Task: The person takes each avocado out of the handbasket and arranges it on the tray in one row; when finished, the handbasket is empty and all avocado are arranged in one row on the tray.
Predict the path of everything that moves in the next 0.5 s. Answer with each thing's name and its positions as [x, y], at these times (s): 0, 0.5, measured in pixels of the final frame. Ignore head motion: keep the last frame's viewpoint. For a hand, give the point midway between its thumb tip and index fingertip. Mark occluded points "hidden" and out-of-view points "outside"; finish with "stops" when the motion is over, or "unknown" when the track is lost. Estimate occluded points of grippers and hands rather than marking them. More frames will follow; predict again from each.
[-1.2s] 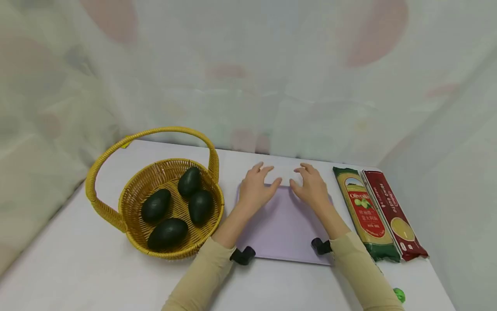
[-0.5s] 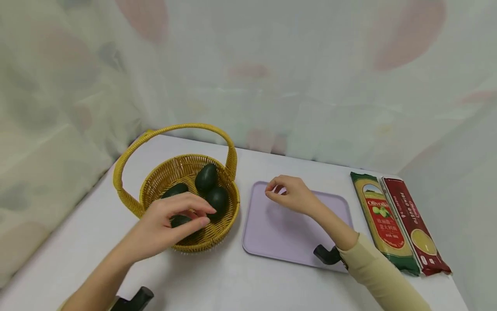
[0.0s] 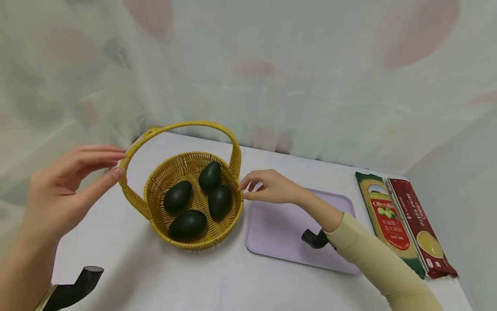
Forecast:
left hand: [116, 167] [121, 153]
right hand: [237, 195] [206, 194]

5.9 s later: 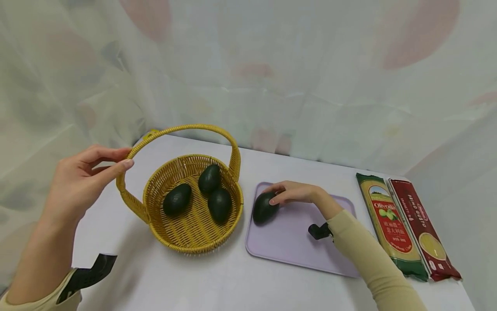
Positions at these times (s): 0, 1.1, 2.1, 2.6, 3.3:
right hand: [261, 198] [259, 192] [241, 184] [217, 192] [205, 194]

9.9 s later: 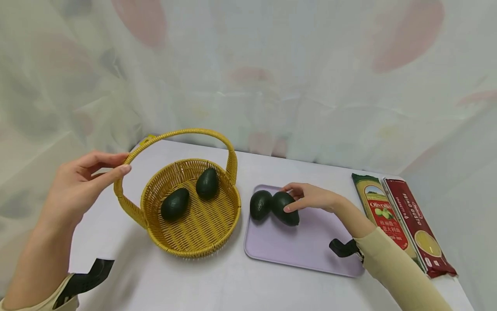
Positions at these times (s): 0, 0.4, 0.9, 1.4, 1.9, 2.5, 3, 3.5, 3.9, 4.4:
right hand: [278, 202] [285, 203] [283, 203] [283, 201] [285, 201] [287, 193] [274, 184] [242, 186] [222, 190] [201, 192]

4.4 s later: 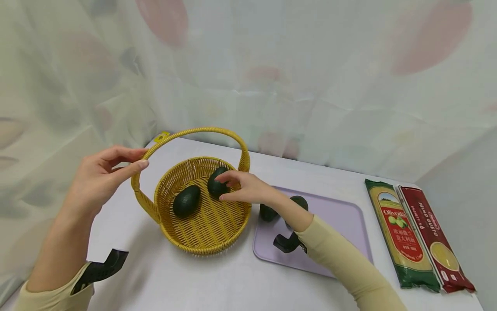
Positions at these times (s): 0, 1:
right hand: [213, 190] [184, 191]

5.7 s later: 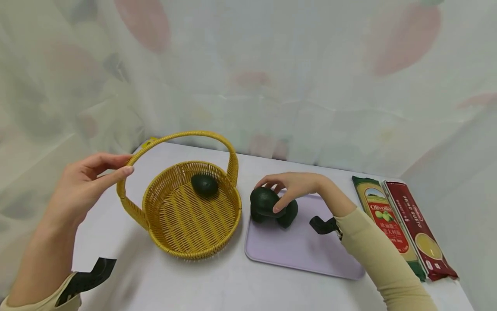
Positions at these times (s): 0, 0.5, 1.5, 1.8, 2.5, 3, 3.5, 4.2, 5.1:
dark green avocado: [267, 202] [294, 202] [314, 213] [311, 215] [309, 213] [310, 213] [309, 214] [309, 214] [308, 219]
right hand: [259, 201] [287, 200] [311, 209] [308, 210] [308, 207] [310, 206] [308, 209] [311, 206] [263, 191]

